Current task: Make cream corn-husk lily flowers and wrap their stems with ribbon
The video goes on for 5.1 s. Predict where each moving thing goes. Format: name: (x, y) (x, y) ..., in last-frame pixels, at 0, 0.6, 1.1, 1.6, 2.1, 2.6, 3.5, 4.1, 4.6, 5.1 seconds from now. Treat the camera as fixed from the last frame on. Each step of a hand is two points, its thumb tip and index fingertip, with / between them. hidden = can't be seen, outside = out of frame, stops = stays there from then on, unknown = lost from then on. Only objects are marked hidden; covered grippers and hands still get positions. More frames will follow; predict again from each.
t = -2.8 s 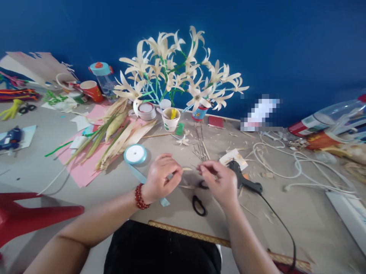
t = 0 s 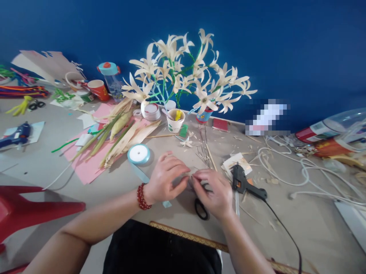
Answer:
small cream corn-husk petal: (190, 175) (189, 178) (192, 176) (192, 176) (183, 169) (186, 171) (185, 162) (191, 151) (199, 155) (199, 155)
left hand: (187, 178)/(190, 174) (185, 177)/(187, 181) (188, 179)/(192, 178) (186, 176)/(189, 175) (182, 170)/(182, 177) (181, 169)/(183, 178) (184, 161)/(186, 161) (188, 154)/(190, 154) (181, 165)/(182, 166) (183, 169)/(184, 170)
right hand: (197, 179)/(193, 179) (195, 182)/(191, 185) (196, 180)/(196, 185) (197, 179)/(197, 184) (205, 179)/(205, 182) (202, 179)/(201, 182) (238, 175)/(237, 176) outside (259, 152)/(257, 148) (266, 144)/(258, 143)

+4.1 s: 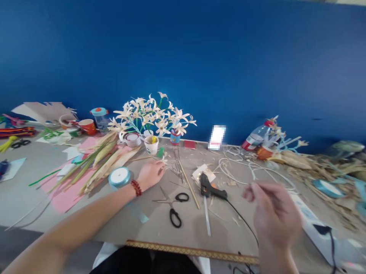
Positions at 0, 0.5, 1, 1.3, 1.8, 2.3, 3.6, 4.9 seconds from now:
black-handled scissors: (173, 205) (173, 205) (173, 205) (173, 205) (173, 205) (173, 205) (170, 212) (159, 199)
long cream corn-husk strip: hidden hidden (208, 151) (170, 178) (149, 201) (154, 179) (141, 167) (144, 168)
left hand: (161, 169)/(163, 169) (153, 176)/(155, 178) (153, 178)/(155, 180) (161, 169)/(170, 176) (152, 192)/(159, 193) (156, 178)/(152, 184) (146, 172)/(148, 179) (151, 176)/(152, 183)
right hand: (249, 183)/(250, 185) (214, 160)/(213, 158) (211, 153)/(208, 153) (193, 162)/(187, 161) (178, 175)/(170, 175) (160, 201)/(162, 204) (178, 217)/(177, 213) (154, 206)/(157, 208)

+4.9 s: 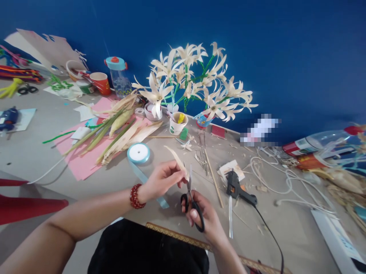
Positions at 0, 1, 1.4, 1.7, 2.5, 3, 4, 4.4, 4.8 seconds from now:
black-handled scissors: (190, 198) (192, 200) (193, 201) (194, 203) (196, 203) (196, 203) (199, 204) stops
long cream corn-husk strip: (177, 158) (179, 159) (180, 160) (181, 161) (183, 163) (186, 165) (190, 167) (190, 166) (221, 156)
left hand: (187, 172)/(186, 179) (187, 172)/(187, 181) (188, 173)/(186, 183) (190, 174)/(186, 184) (191, 178)/(185, 187) (192, 183)/(185, 191) (192, 185)/(183, 192) (192, 185)/(183, 192) (191, 191)/(182, 196)
right hand: (191, 211)/(185, 204) (191, 208)/(191, 210) (192, 209)/(194, 213) (193, 212)/(195, 215) (192, 214)/(199, 216) (193, 214)/(202, 215) (196, 216)/(207, 216) (197, 215)/(207, 216) (198, 210)/(211, 213)

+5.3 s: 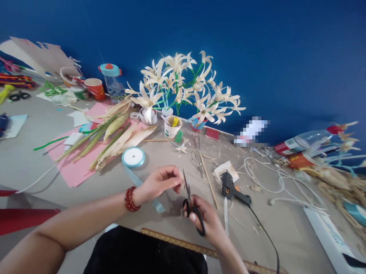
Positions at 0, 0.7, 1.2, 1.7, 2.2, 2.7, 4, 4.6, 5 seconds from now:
black-handled scissors: (189, 202) (185, 202) (185, 200) (185, 201) (186, 202) (186, 203) (200, 187) (204, 186) (190, 202)
cream corn-husk petal piece: (181, 177) (179, 174) (178, 174) (178, 174) (178, 173) (180, 177) (184, 190) (183, 183) (179, 174)
left hand: (184, 179)/(179, 183) (180, 174)/(175, 179) (180, 174)/(176, 179) (180, 175)/(175, 180) (181, 175)/(175, 180) (184, 177)/(178, 184) (184, 194)/(181, 195) (189, 188)/(182, 189) (184, 179)/(177, 184)
right hand: (190, 215)/(188, 214) (181, 213)/(180, 212) (179, 211)/(183, 213) (181, 213)/(185, 215) (182, 211)/(190, 217) (183, 215)/(188, 216) (186, 194)/(191, 189) (187, 191)/(191, 188) (188, 208)/(186, 207)

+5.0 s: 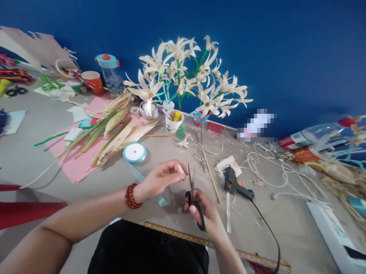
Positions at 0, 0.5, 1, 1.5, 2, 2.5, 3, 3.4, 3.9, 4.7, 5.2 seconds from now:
black-handled scissors: (192, 197) (189, 197) (189, 197) (191, 199) (192, 200) (193, 201) (194, 201) (195, 202) (199, 201) (188, 194) (183, 203)
cream corn-husk petal piece: (181, 170) (180, 170) (180, 171) (181, 173) (181, 174) (182, 175) (182, 178) (183, 180) (182, 179) (183, 173) (184, 173)
left hand: (186, 175)/(179, 179) (186, 175)/(179, 179) (186, 176)/(178, 180) (186, 177)/(178, 180) (186, 179)/(179, 180) (186, 181)/(179, 183) (187, 182)/(179, 185) (186, 184)/(178, 186) (186, 185)/(179, 186) (187, 177)/(179, 179) (185, 173)/(181, 180)
right hand: (190, 204)/(189, 202) (184, 205)/(187, 203) (183, 206)/(190, 208) (184, 208)/(195, 212) (186, 208)/(199, 212) (186, 213)/(201, 213) (189, 209)/(202, 213) (192, 210)/(205, 213) (193, 208)/(210, 210) (192, 201)/(195, 191) (189, 180)/(190, 185)

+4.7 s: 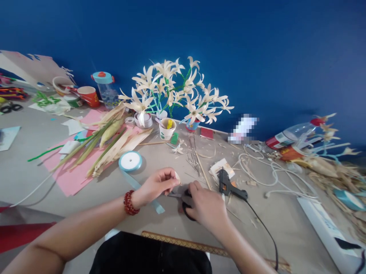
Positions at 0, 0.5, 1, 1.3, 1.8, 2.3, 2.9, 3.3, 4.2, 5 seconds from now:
black-handled scissors: (185, 199) (179, 207) stops
cream corn-husk petal piece: (177, 177) (178, 178) (181, 176) (179, 177) (170, 169) (179, 180) (181, 181) (182, 178) (172, 169) (184, 179)
left hand: (182, 181)/(174, 184) (179, 178)/(176, 184) (178, 175)/(179, 180) (178, 177)/(178, 181) (171, 172)/(172, 174) (177, 179)/(177, 185) (176, 178)/(175, 187) (179, 181)/(181, 181) (172, 172)/(174, 174) (178, 181)/(180, 183)
right hand: (189, 206)/(191, 196) (183, 184)/(185, 189) (185, 175)/(183, 179) (182, 178)/(181, 181) (189, 180)/(188, 182) (184, 182)/(184, 183) (186, 182)/(185, 184) stops

